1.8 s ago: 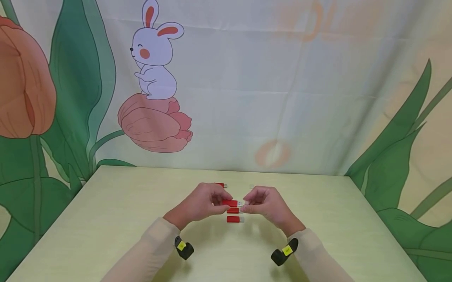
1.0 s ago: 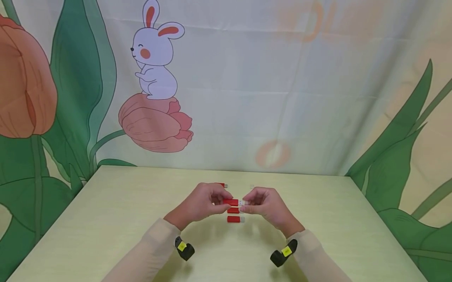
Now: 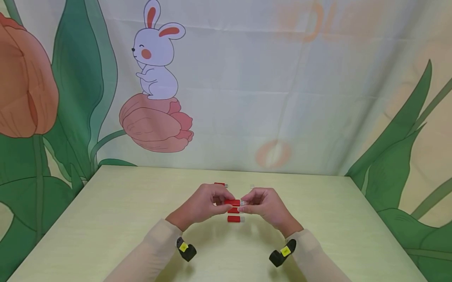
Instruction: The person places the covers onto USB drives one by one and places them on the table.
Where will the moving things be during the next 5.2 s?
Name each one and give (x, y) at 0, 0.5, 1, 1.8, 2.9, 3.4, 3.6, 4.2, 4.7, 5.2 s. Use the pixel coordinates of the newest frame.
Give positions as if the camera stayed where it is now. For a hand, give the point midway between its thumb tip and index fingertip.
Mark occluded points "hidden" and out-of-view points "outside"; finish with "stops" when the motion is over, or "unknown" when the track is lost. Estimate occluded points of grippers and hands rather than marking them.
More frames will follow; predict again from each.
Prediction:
left hand: (228, 198) (229, 198) (228, 195) (226, 193) (224, 196) (223, 195) (223, 192) (218, 180) stops
right hand: (233, 198) (232, 199) (232, 195) (235, 194) (235, 197) (235, 197) (237, 193) (244, 181) stops

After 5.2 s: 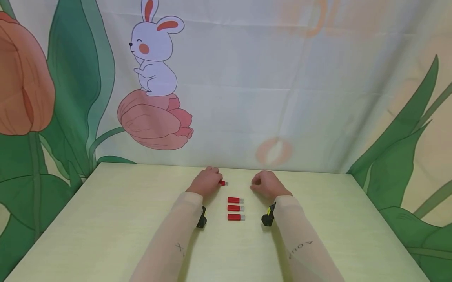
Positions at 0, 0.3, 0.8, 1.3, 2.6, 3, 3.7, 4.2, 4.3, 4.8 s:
red USB drive: (222, 183) (222, 183) (221, 183) (220, 184) (225, 186) (227, 192) (230, 200) stops
clear USB cap: (253, 183) hidden hidden hidden (254, 187) (251, 191) (243, 200) stops
left hand: (216, 179) (215, 179) (213, 178) (213, 180) (220, 184) (223, 187) (224, 193) stops
right hand: (243, 181) (244, 182) (245, 184) (246, 188) (245, 184) (244, 186) (239, 195) stops

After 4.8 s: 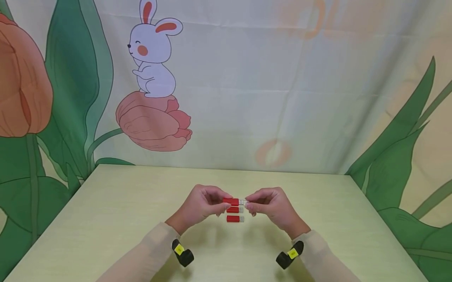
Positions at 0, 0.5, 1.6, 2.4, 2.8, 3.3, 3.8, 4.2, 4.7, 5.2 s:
red USB drive: (232, 202) (232, 201) (233, 202) (233, 187) (235, 189) (233, 191) (233, 194) stops
clear USB cap: (242, 202) (242, 201) (242, 203) (242, 188) (243, 189) (241, 192) (240, 194) stops
left hand: (226, 195) (227, 195) (227, 196) (226, 182) (227, 185) (225, 187) stops
right hand: (238, 196) (238, 195) (235, 196) (233, 184) (235, 186) stops

